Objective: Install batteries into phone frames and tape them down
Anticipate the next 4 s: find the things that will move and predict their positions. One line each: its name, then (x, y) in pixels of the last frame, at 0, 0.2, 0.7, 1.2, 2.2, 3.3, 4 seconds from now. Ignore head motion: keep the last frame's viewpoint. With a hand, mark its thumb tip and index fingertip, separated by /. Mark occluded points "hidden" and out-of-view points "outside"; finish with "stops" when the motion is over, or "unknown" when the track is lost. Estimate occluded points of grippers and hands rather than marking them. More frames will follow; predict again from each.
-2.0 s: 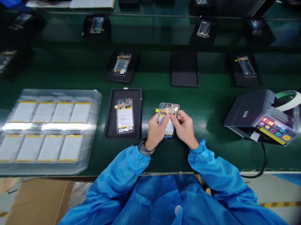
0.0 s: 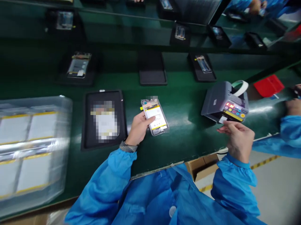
phone frame with battery: (155, 116) (156, 115) (158, 115) (158, 115) (151, 113) (124, 65) (121, 67)
small piece of white tape: (222, 120) (199, 124) (163, 129) (161, 129) (154, 128) hidden hidden
left hand: (158, 117)/(155, 111) (159, 118)/(155, 110) (159, 118)/(156, 110) (159, 118)/(156, 110) (154, 116)/(150, 107) (136, 57)/(132, 59) (76, 82)/(74, 82)
right hand: (223, 122)/(224, 122) (201, 126)/(202, 127) (163, 128)/(166, 130) (163, 128)/(167, 130) (153, 124)/(152, 120) (165, 102)/(160, 112) (177, 113)/(177, 114)

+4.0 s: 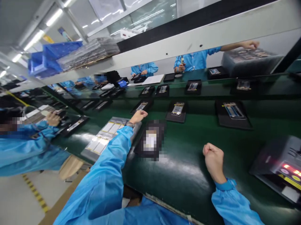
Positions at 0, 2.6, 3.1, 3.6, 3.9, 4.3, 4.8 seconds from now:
phone frame: (234, 111) (211, 108) (207, 109) (201, 110) (185, 132) (181, 139) (182, 139)
white battery with yellow edges: hidden (106, 122) (166, 137) (169, 136) (179, 135) (181, 142) (181, 143)
left hand: (148, 115)/(147, 115) (105, 123)/(104, 123) (165, 134)/(166, 136) (168, 135)/(171, 135) (176, 135)/(175, 131) (180, 141)/(178, 137) (179, 141)/(176, 135)
right hand: (206, 152)/(206, 154) (212, 106)/(225, 110) unknown

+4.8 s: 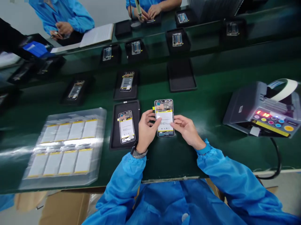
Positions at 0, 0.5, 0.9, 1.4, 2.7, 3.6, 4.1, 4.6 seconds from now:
phone frame: (165, 117) (168, 125) (167, 126) (167, 126) (168, 129) (169, 124) (168, 128) (168, 129)
white battery with yellow edges: (165, 121) (168, 129) (167, 130) (167, 129) (168, 133) (168, 130) (167, 132) (167, 133)
left hand: (161, 119)/(155, 113) (169, 120)/(167, 123) (168, 120)/(166, 123) (168, 122)/(165, 124) (171, 124)/(168, 124) (169, 127)/(165, 130) (169, 124)/(167, 126) (169, 125)/(167, 125)
right hand: (170, 125)/(170, 121) (172, 120)/(174, 120) (171, 121)/(174, 124) (171, 122)/(174, 125) (171, 123)/(178, 129) (172, 124)/(174, 123) (172, 125)/(174, 125) (171, 125)/(175, 128)

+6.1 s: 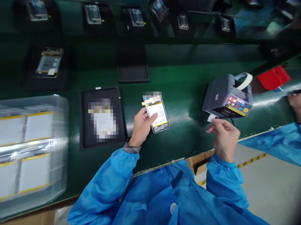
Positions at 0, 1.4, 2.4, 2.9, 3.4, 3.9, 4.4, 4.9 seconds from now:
phone frame: (157, 113) (155, 112) (152, 110) (153, 109) (114, 59) (104, 61) stops
white battery with yellow edges: (157, 115) (156, 114) (153, 113) (149, 111) (112, 64) (105, 64) stops
small piece of white tape: (212, 118) (162, 125) (157, 126) (159, 124) hidden hidden hidden hidden
left hand: (160, 114)/(154, 107) (159, 113)/(153, 107) (156, 113)/(150, 105) (154, 111)/(148, 103) (119, 57)/(108, 55) (109, 60)/(101, 59) (108, 68)/(90, 65) (100, 64)/(84, 60)
right hand: (212, 120)/(211, 120) (162, 124)/(166, 126) (155, 121)/(158, 115) (155, 120)/(155, 118) (166, 102)/(166, 107) (164, 106)/(164, 110) (162, 109)/(162, 113) (165, 105)/(164, 108)

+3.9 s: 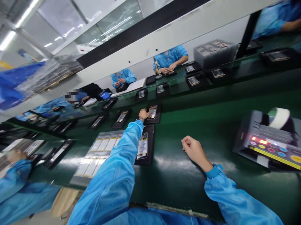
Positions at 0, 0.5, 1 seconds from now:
left hand: (153, 111)/(150, 111) (152, 115)/(145, 114) (148, 114)/(142, 113)

